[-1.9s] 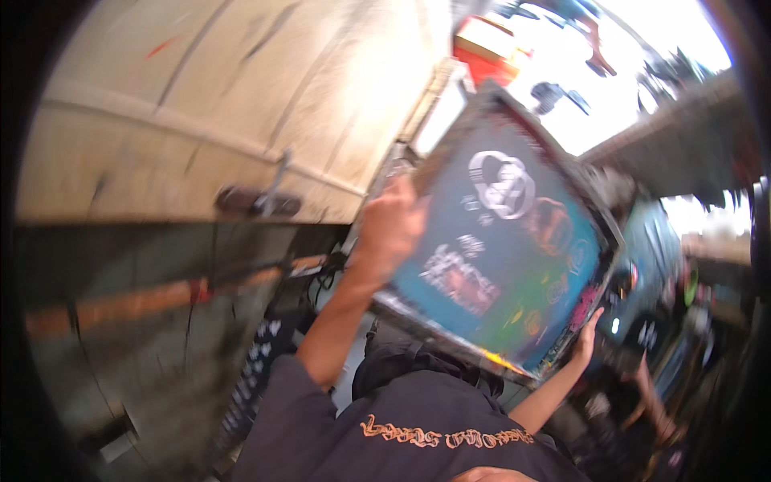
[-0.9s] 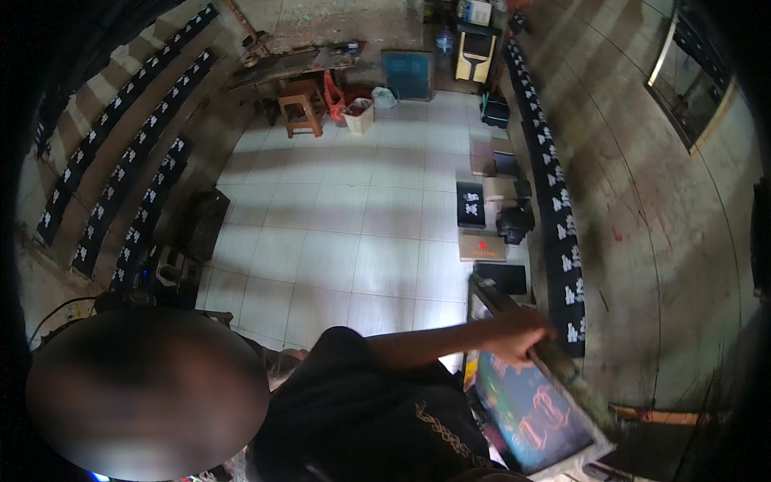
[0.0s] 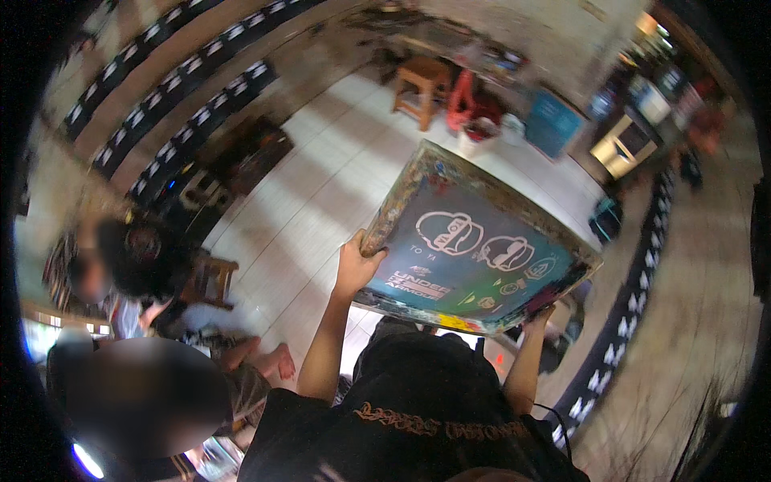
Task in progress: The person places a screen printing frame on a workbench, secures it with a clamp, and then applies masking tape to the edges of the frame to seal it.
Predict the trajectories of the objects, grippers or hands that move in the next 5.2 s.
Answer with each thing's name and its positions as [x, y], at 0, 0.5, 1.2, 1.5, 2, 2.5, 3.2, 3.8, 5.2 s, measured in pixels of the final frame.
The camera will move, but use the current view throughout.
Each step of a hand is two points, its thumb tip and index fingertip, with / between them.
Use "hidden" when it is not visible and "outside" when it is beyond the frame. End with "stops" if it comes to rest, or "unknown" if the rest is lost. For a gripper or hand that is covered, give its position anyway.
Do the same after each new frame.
screen printing frame with blue mesh: [467, 251] [403, 75] [420, 3] [415, 2] outside outside outside [424, 13] [424, 16]
left hand: [382, 248]/[371, 242] [339, 98]/[341, 103] [376, 8]/[375, 12] [378, 4]/[378, 7] outside outside outside outside outside/[391, 0]
right hand: [554, 296]/[541, 284] [487, 58]/[484, 76] [469, 8]/[473, 12] [452, 4]/[459, 4] outside outside/[443, 1] [446, 5]/[452, 7] [459, 26]/[455, 27] [438, 51]/[443, 52]

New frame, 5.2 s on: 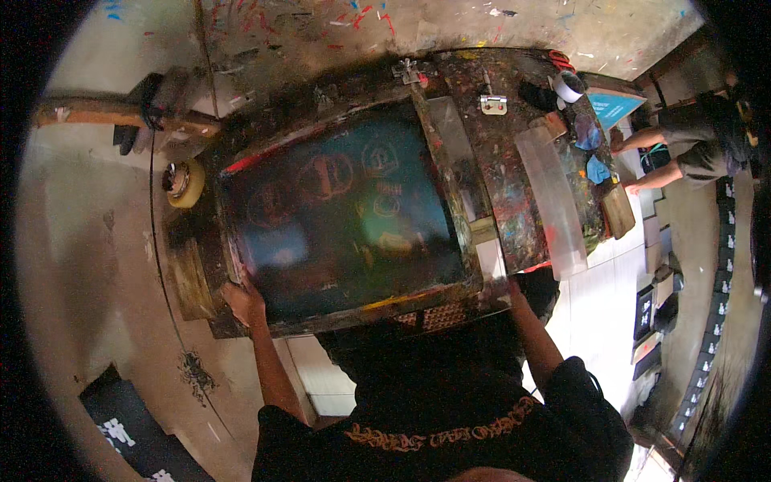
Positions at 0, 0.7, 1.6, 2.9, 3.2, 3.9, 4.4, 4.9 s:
screen printing frame with blue mesh: [343, 217] [348, 215] [344, 243] [360, 238] [363, 238] [362, 210] stops
left hand: [244, 270]/[233, 284] [250, 285]/[237, 296] [252, 315]/[232, 314] [268, 314]/[242, 295] [391, 153]/[366, 121] [399, 114]/[370, 99] [391, 118]/[364, 104] [376, 122]/[353, 108]
right hand: [486, 294]/[488, 274] [532, 481]/[518, 462] [459, 409]/[463, 369] [474, 272]/[490, 238] [474, 265]/[489, 229] [463, 242]/[476, 207] [455, 243]/[467, 206] [466, 189]/[479, 174]

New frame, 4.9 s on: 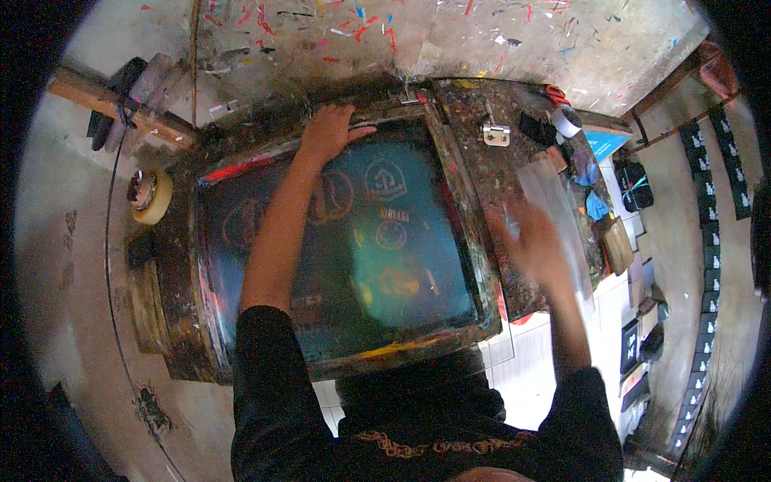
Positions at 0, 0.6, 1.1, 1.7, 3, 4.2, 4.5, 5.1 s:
screen printing frame with blue mesh: [340, 247] [341, 241] [338, 244] [337, 251] [325, 242] stops
metal hinge clamp: [496, 134] [499, 135] [462, 93] [362, 110] [361, 127] [366, 124] [353, 125] [351, 124]
left hand: [375, 133]/[348, 117] [379, 133]/[354, 115] [369, 133]/[351, 110] [360, 136]/[341, 106] [342, 134]/[336, 111] [347, 129]/[347, 108] [334, 135]/[330, 117] [329, 137]/[331, 116]
right hand: [491, 217]/[502, 202] [483, 115]/[501, 107] [451, 93]/[466, 103] [348, 99]/[361, 105] [351, 69]/[355, 92] [334, 93]/[351, 90] [316, 98]/[351, 95] [332, 96]/[338, 89]

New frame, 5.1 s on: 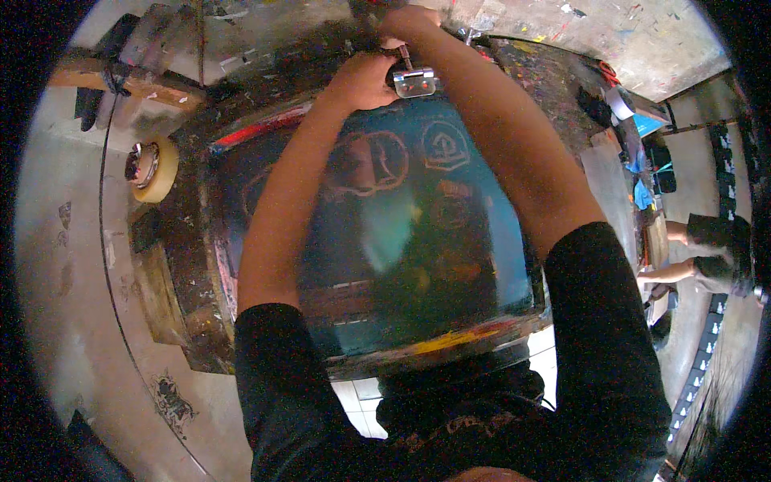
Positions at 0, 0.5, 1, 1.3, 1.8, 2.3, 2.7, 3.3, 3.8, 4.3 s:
screen printing frame with blue mesh: [376, 219] [376, 219] [376, 219] [376, 219] [376, 219] [376, 219] [376, 219] [376, 219] [376, 219] [388, 230]
metal hinge clamp: [414, 80] [408, 81] [411, 76] [421, 80] [412, 81] [428, 81] [446, 81] [423, 83] [429, 82] [429, 82]
left hand: [396, 94]/[397, 68] [388, 91]/[385, 68] [391, 83]/[391, 58] [395, 88]/[395, 65] [398, 88]/[391, 67] [403, 87]/[396, 71] [410, 94]/[411, 75] [398, 97]/[396, 69] [405, 92]/[394, 51] [383, 412]/[346, 397]
right hand: [394, 44]/[402, 36] [391, 42]/[393, 37] [389, 41]/[400, 31] [391, 39]/[395, 28] [381, 44]/[409, 49] [410, 36]/[430, 53] [433, 36]/[450, 42] [395, 43]/[412, 57] [473, 63]/[480, 40] [569, 332]/[583, 311]

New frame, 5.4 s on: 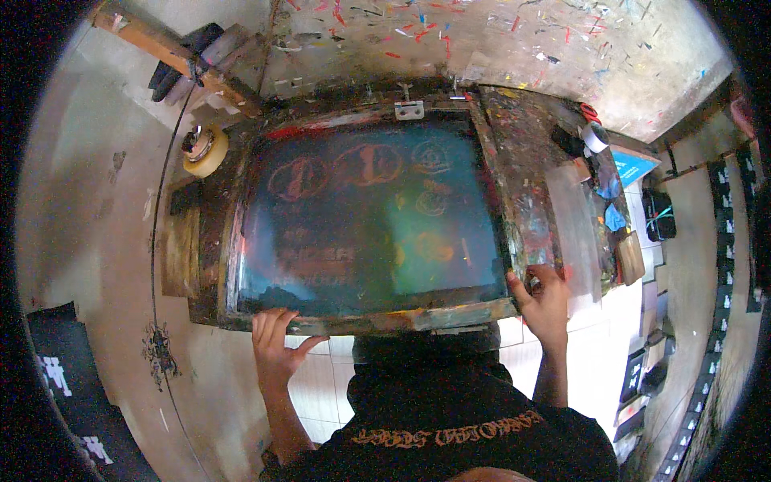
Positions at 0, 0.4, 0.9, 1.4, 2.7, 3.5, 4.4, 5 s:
small round ashtray: [196, 143] [196, 143] [196, 143] [196, 143] [196, 143] [196, 143] [211, 134] [222, 135]
left hand: [321, 336]/[294, 314] [331, 328]/[306, 308] [326, 323]/[300, 301] [337, 319]/[308, 300] [329, 324]/[307, 294] [228, 243]/[217, 243] [209, 132]/[191, 132] [229, 135]/[197, 132]
right hand: [514, 277]/[530, 277] [513, 268]/[524, 258] [472, 268]/[463, 245] [479, 251]/[478, 237] [501, 237]/[506, 222] [503, 205]/[506, 187] [433, 218]/[442, 205] [435, 228]/[443, 212]

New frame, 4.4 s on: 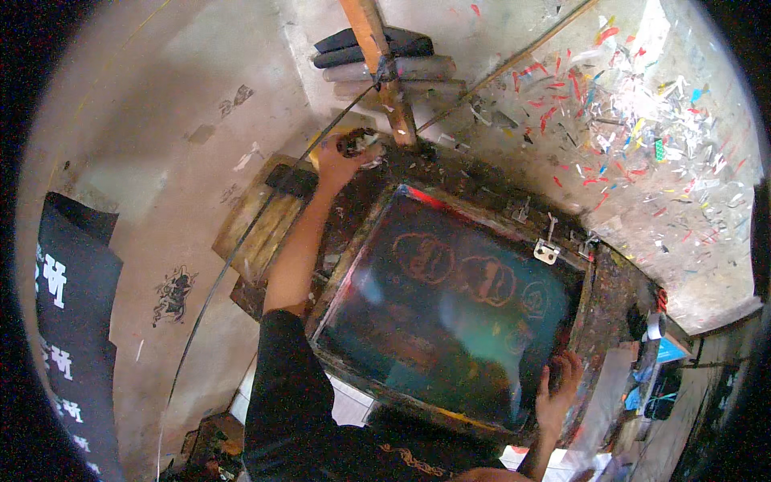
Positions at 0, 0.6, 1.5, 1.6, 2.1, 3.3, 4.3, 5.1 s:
yellowish tape roll: [334, 149] [326, 152] [321, 143] [304, 141] [304, 155] [470, 420] [489, 429] [472, 406]
small round ashtray: [358, 145] [371, 155] [377, 155] [370, 158] stops
left hand: [374, 153]/[350, 136] [387, 167]/[353, 139] [347, 167]/[354, 132] [337, 168]/[345, 132] [341, 182]/[363, 146] [485, 470]/[463, 415] [511, 473]/[500, 421] [472, 459]/[480, 436]
right hand: [548, 371]/[557, 363] [543, 377]/[553, 367] [547, 370]/[554, 362] [545, 371]/[554, 362] [545, 374]/[553, 368] [498, 461]/[537, 404] [514, 455]/[539, 425] [508, 432]/[520, 418]

